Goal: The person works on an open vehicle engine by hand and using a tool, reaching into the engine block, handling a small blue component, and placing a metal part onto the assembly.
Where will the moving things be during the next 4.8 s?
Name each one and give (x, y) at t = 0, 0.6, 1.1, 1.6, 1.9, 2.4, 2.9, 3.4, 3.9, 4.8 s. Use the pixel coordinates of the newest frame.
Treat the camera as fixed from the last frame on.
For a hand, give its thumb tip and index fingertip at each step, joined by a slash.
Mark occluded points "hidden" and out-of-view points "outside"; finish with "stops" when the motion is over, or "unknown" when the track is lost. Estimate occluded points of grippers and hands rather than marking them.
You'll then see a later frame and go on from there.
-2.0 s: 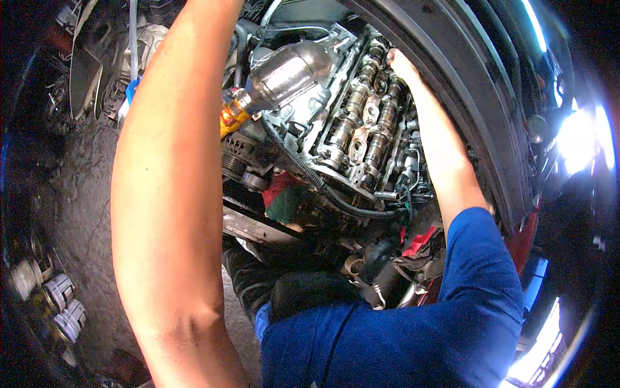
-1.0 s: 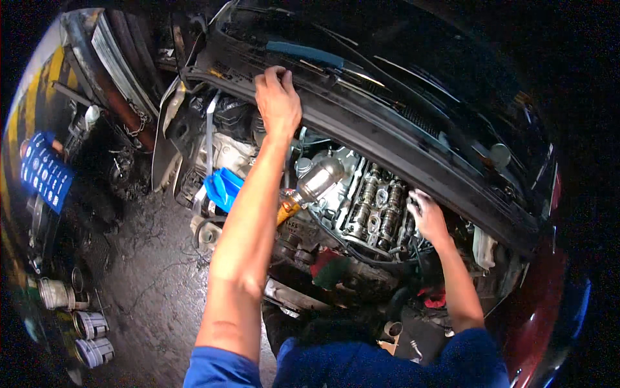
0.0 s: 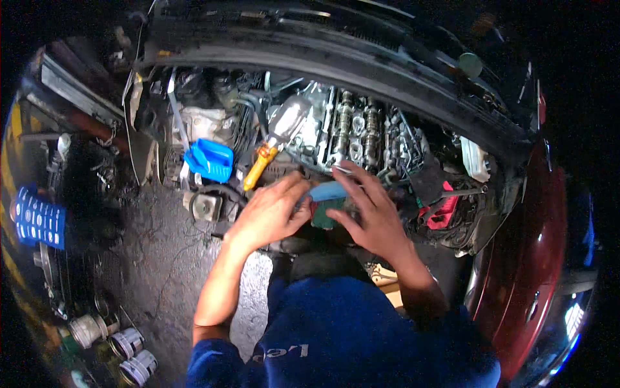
blue sponge strip: (325, 192) (300, 210) (303, 217) (172, 233) (278, 211) (283, 207) (275, 210) (230, 246) (243, 342) (242, 335)
small blue sponge piece: hidden hidden hidden hidden hidden hidden hidden (381, 102) (366, 98) (369, 100)
left hand: (304, 201)/(307, 181) (295, 223)/(287, 209) (285, 223)/(286, 218) (180, 226)/(185, 223) (294, 207)/(292, 200) (297, 201)/(295, 198) (296, 209)/(289, 196) (243, 246)/(232, 232) (246, 317)/(235, 313) (243, 305)/(233, 301)
right hand: (345, 201)/(346, 176) (303, 217)/(303, 204) (290, 212)/(294, 212) (336, 176)/(329, 179) (307, 192)/(299, 182) (304, 202)/(303, 189) (304, 208)/(303, 200) (375, 101)/(376, 100) (366, 96)/(369, 97) (369, 95)/(370, 94)

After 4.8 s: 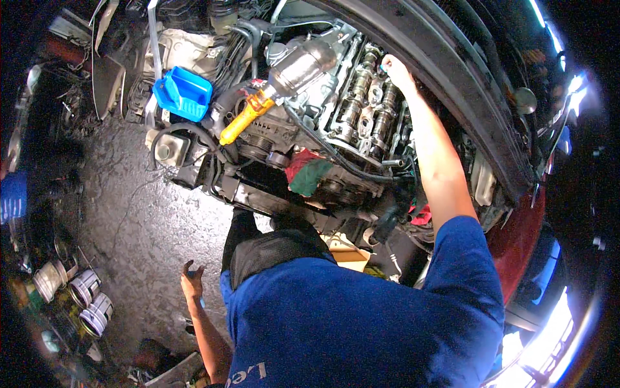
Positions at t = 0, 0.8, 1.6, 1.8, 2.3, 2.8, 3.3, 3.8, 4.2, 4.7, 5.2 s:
blue sponge strip: (201, 302) (198, 297) (183, 269) (179, 259) (299, 165) (317, 213) (304, 209) (169, 191) (181, 216) (176, 240) (170, 245)
small blue sponge piece: hidden hidden hidden hidden hidden hidden hidden (397, 182) (383, 89) (373, 88) (373, 88)
left hand: (202, 268)/(191, 261) (199, 262)/(189, 255) (194, 249)/(183, 246) (165, 250)/(155, 236) (317, 197)/(288, 122) (303, 224)/(299, 201) (296, 212)/(293, 204) (158, 186)/(165, 175) (171, 211)/(179, 205) (165, 237)/(171, 231) (160, 244)/(166, 236)
right hand: (385, 62)/(387, 61) (385, 67)/(387, 65) (388, 63)/(390, 60) (376, 74)/(378, 64) (300, 186)/(307, 158) (320, 221)/(321, 200) (310, 209)/(307, 203) (407, 169)/(400, 160) (378, 86)/(382, 84) (371, 90)/(372, 91) (373, 87)/(374, 88)

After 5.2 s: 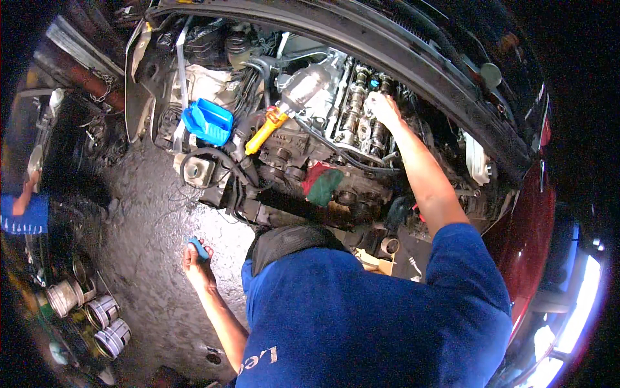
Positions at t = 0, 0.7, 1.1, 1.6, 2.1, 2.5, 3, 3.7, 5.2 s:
blue sponge strip: (199, 247) (200, 241) (202, 234) (204, 228) (206, 227) (216, 209) (299, 180) (303, 167) (367, 126)
left hand: (189, 245)/(195, 240) (192, 237)/(196, 232) (194, 230)/(200, 225) (196, 223)/(201, 219) (198, 220)/(204, 216) (211, 204)/(218, 202) (303, 186)/(293, 158) (300, 182)/(297, 174) (249, 222)/(244, 212)
right hand: (369, 101)/(371, 103) (362, 97)/(364, 98) (371, 100)/(373, 100) (370, 103)/(371, 105) (373, 99)/(377, 102) (364, 99)/(366, 103) (307, 180)/(302, 169) (304, 174)/(302, 161) (364, 131)/(367, 128)

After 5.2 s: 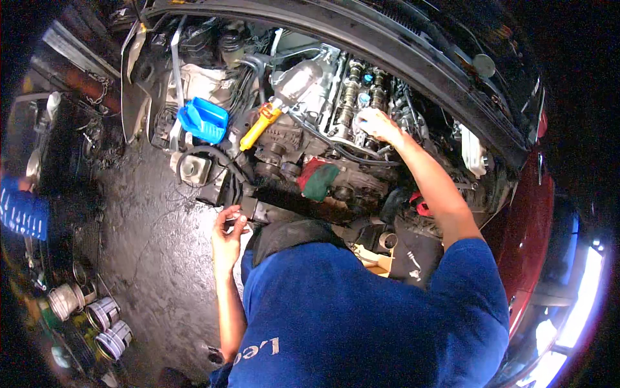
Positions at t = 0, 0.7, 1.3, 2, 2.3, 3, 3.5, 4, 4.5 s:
left hand: (244, 218)/(240, 208) (234, 215)/(229, 206) (228, 210)/(226, 200) (234, 202)/(232, 195) (236, 196)/(233, 188) (236, 201)/(234, 194) (233, 209)/(233, 203) (239, 209)/(238, 202) (237, 212)/(238, 206)
right hand: (357, 125)/(361, 122) (358, 124)/(358, 123) (357, 119)/(356, 119) (357, 125)/(358, 121) (359, 125)/(358, 125) (355, 120)/(356, 120) (377, 138)/(393, 149) (376, 150)/(382, 146) (379, 152)/(382, 148)

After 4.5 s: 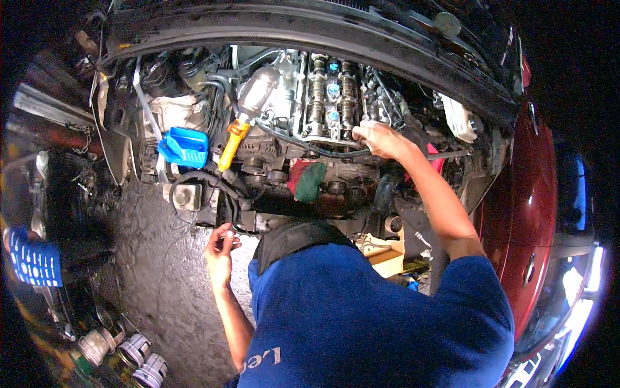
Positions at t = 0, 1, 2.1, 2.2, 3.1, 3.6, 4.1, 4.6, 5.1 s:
left hand: (230, 232)/(230, 225) (230, 234)/(230, 227) (172, 162)/(169, 166) (168, 160)/(168, 160) (178, 145)/(176, 131) (185, 141)/(167, 143) (181, 151)/(167, 148) (175, 183)/(174, 184) (178, 143)/(177, 146)
right hand: (360, 141)/(362, 136) (356, 135)/(360, 132) (366, 133)/(368, 135) (373, 142)/(376, 143) (371, 138)/(374, 140) (375, 140)/(378, 142) (373, 137)/(380, 144) (368, 138)/(374, 139) (373, 138)/(376, 140)

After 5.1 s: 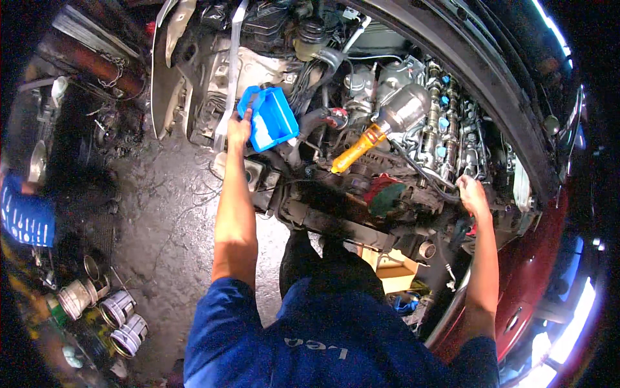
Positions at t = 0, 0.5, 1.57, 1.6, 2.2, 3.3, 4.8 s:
blue cut-open plastic jug: (269, 117) (152, 140) (44, 219) (48, 216) (268, 125) (262, 119) (262, 119)
left hand: (250, 109)/(243, 111) (153, 161)/(138, 150) (68, 200)/(59, 176) (70, 199)/(61, 176) (245, 121)/(234, 122) (225, 190)/(213, 183) (257, 237)/(242, 231)

